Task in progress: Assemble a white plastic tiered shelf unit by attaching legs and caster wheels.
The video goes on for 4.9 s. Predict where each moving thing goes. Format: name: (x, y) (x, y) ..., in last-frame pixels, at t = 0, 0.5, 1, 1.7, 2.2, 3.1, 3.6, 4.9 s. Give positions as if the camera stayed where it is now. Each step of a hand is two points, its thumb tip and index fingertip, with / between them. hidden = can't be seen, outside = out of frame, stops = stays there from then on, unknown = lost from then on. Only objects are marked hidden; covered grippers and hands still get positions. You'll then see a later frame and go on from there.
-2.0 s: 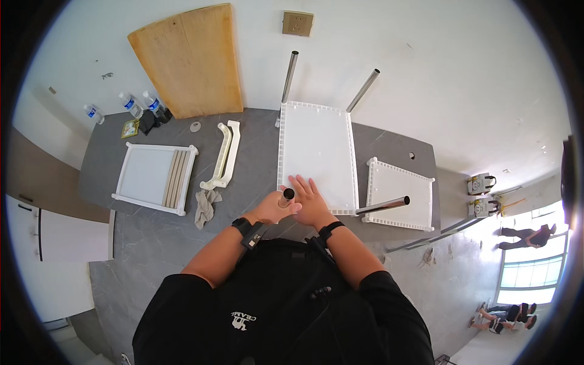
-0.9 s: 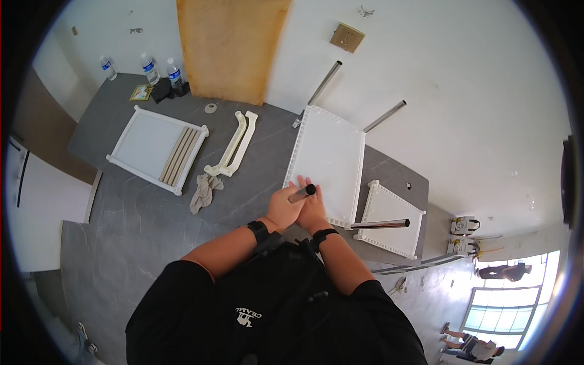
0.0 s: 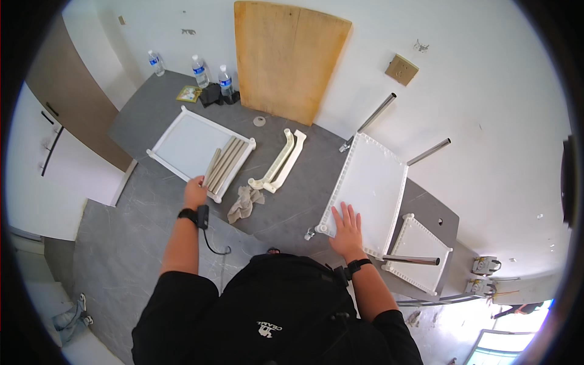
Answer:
white shelf tray with caster wheels: (369, 193) (369, 193) (369, 193) (369, 193) (358, 195) (355, 197) (351, 189) (346, 181)
steel tube leg: (211, 168) (222, 153) (217, 156) stops
steel tube leg: (412, 260) (412, 260) (412, 260) (412, 260) (412, 260) (389, 263) (364, 251) (357, 241)
left hand: (203, 183)/(203, 173) (213, 164)/(211, 158) (203, 166)/(205, 161) (318, 220)/(324, 204) (312, 221)/(315, 211) (299, 202)/(302, 199) (288, 176)/(278, 164) (325, 244)/(331, 235)
right hand: (332, 234)/(334, 205) (337, 235)/(338, 208) (334, 233)/(335, 206) (318, 226)/(320, 203) (361, 269)/(361, 269) (373, 245)/(367, 255) (340, 240)/(339, 246) (336, 240)/(337, 243)

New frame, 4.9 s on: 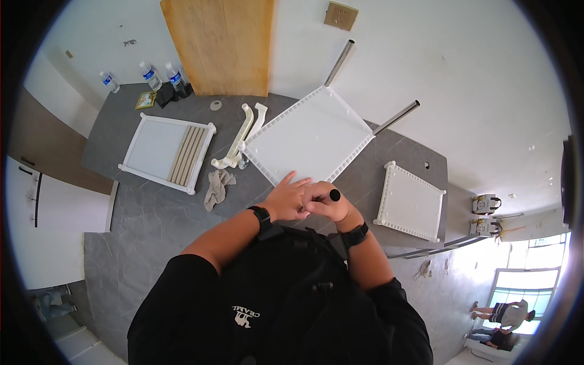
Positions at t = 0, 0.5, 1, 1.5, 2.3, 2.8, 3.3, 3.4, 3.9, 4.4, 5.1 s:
steel tube leg: (321, 198) (323, 207) (327, 207) (329, 207) (327, 201) (327, 205) (323, 201) (323, 202) (332, 205) (335, 188) (168, 148)
left hand: (306, 210)/(310, 200) (305, 213)/(310, 200) (305, 213)/(309, 201) (305, 214)/(308, 204) (308, 212)/(312, 201) (311, 214)/(320, 194) (308, 213)/(312, 200) (305, 214)/(311, 201) (309, 213)/(318, 196) (303, 206)/(312, 191) (167, 174)/(166, 169)
right hand: (307, 202)/(310, 206) (310, 201)/(307, 198) (308, 206)/(309, 209) (315, 193)/(312, 196) (311, 205)/(309, 198) (311, 200)/(306, 198) (307, 204)/(302, 196) (312, 206)/(308, 190) (313, 209)/(307, 206) (365, 167)/(350, 172) (281, 191)/(283, 173)

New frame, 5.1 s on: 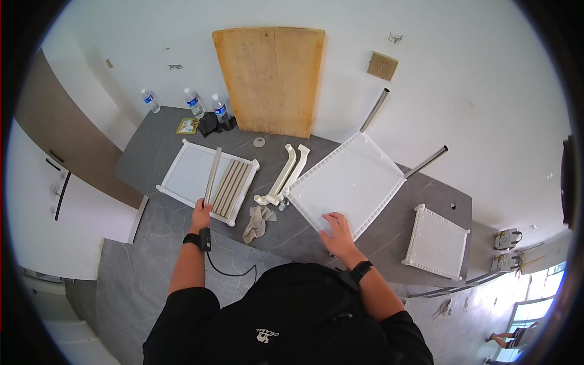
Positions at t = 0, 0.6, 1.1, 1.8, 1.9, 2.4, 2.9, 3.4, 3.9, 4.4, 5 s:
white shelf tray with caster wheels: (347, 185) (347, 185) (347, 185) (346, 191) (345, 192) (343, 190) (347, 200) (353, 197) (355, 205) stops
steel tube leg: (426, 162) (426, 162) (426, 162) (426, 162) (426, 162) (426, 162) (426, 162) (419, 243) (420, 256) (419, 256) (417, 261)
left hand: (207, 201)/(206, 196) (211, 198)/(208, 194) (210, 200)/(209, 195) (281, 218)/(283, 219) (301, 220)/(302, 221) (315, 225)/(315, 218) (301, 204)/(298, 198) (301, 182)/(288, 168) (308, 188)/(301, 167) stops
right hand: (321, 230)/(324, 213) (324, 231)/(325, 218) (326, 231)/(327, 220) (329, 226)/(329, 219) (327, 227)/(326, 220) (329, 231)/(324, 224) (424, 231)/(435, 229) (423, 236)/(422, 233) (423, 241)/(416, 252) (428, 245)/(422, 249) (419, 249)/(418, 251)

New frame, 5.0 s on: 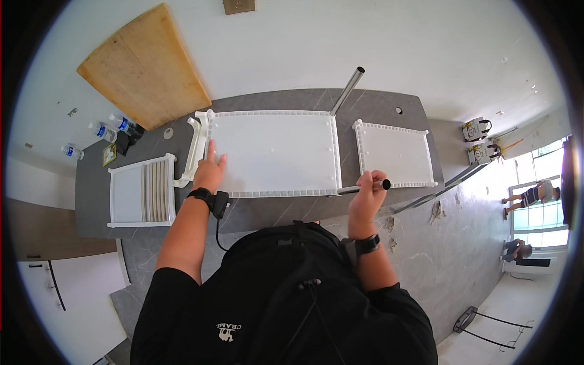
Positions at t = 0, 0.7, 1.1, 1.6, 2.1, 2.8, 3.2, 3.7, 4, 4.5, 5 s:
steel tube leg: (365, 188) (367, 188) (366, 188) (367, 190) (366, 190) (368, 186) (368, 183) (369, 185) (368, 186) (371, 183) (353, 191)
left hand: (224, 154)/(211, 138) (226, 155)/(213, 139) (225, 154)/(212, 138) (226, 154)/(213, 138) (226, 156)/(212, 140) (226, 155)/(213, 140) (227, 155)/(213, 139) (228, 154)/(213, 139) (228, 156)/(214, 140) (229, 155)/(215, 140) (266, 169)/(266, 145)
right hand: (363, 173)/(363, 175) (362, 171)/(360, 177) (370, 171)/(366, 181) (374, 175)/(372, 177) (373, 173)/(371, 185) (375, 167)/(370, 176) (367, 168)/(365, 167) (368, 171)/(365, 176) (374, 172)/(373, 174) (374, 166)/(372, 171) (351, 177)/(349, 183)

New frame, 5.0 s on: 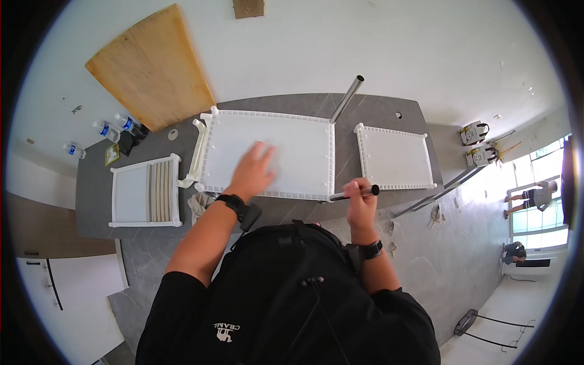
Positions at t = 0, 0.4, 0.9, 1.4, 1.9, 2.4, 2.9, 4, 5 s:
steel tube leg: (354, 193) (341, 199) (332, 205) (324, 218) (338, 232) (285, 214) (150, 212) (137, 193) (145, 195)
left hand: (270, 172)/(270, 148) (298, 191)/(320, 182) (298, 189)/(319, 182) (299, 188)/(321, 182) (306, 201)/(318, 178) (265, 224)/(271, 217) (165, 229)/(166, 226) (160, 208)/(157, 200) (164, 217)/(158, 213)
right hand: (353, 180)/(351, 186) (335, 185)/(334, 194) (335, 180)/(334, 190) (337, 175)/(336, 186) (353, 170)/(355, 176) (313, 175)/(311, 166) (309, 178)/(309, 174) (312, 175)/(316, 174) (300, 178)/(302, 176)

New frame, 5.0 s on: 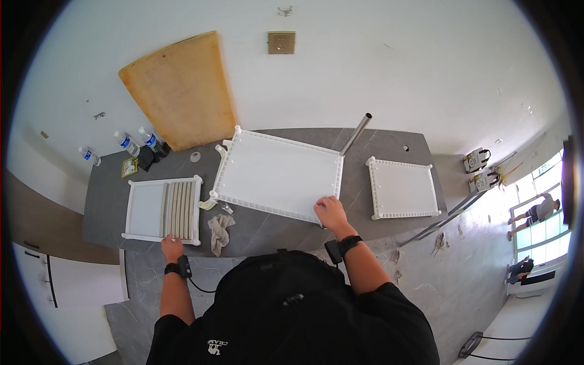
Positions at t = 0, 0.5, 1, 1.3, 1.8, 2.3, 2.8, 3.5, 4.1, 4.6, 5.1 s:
white shelf tray with caster wheels: (279, 174) (282, 185) (284, 190) (293, 187) (303, 189) (319, 175) (316, 177) (313, 173) stops
steel tube leg: (356, 134) (356, 134) (361, 156) (371, 169) (378, 196) (385, 202) (374, 209) (371, 201) (371, 197) (373, 195) (377, 196)
left hand: (177, 236)/(171, 231) (246, 211)/(238, 206) (247, 206)/(234, 214) (249, 201)/(237, 209) (265, 207)/(255, 195) (285, 214)/(268, 198) (279, 219)/(264, 209) (282, 221)/(266, 205) stops
right hand: (317, 204)/(318, 202) (344, 187)/(343, 185) (354, 148)/(354, 152) (360, 151)/(364, 166) (366, 183)/(372, 196) (376, 187)/(377, 200) (358, 199)/(365, 211) (360, 195)/(361, 202) (364, 194)/(363, 194) (360, 191)/(361, 195) (373, 179)/(373, 189)

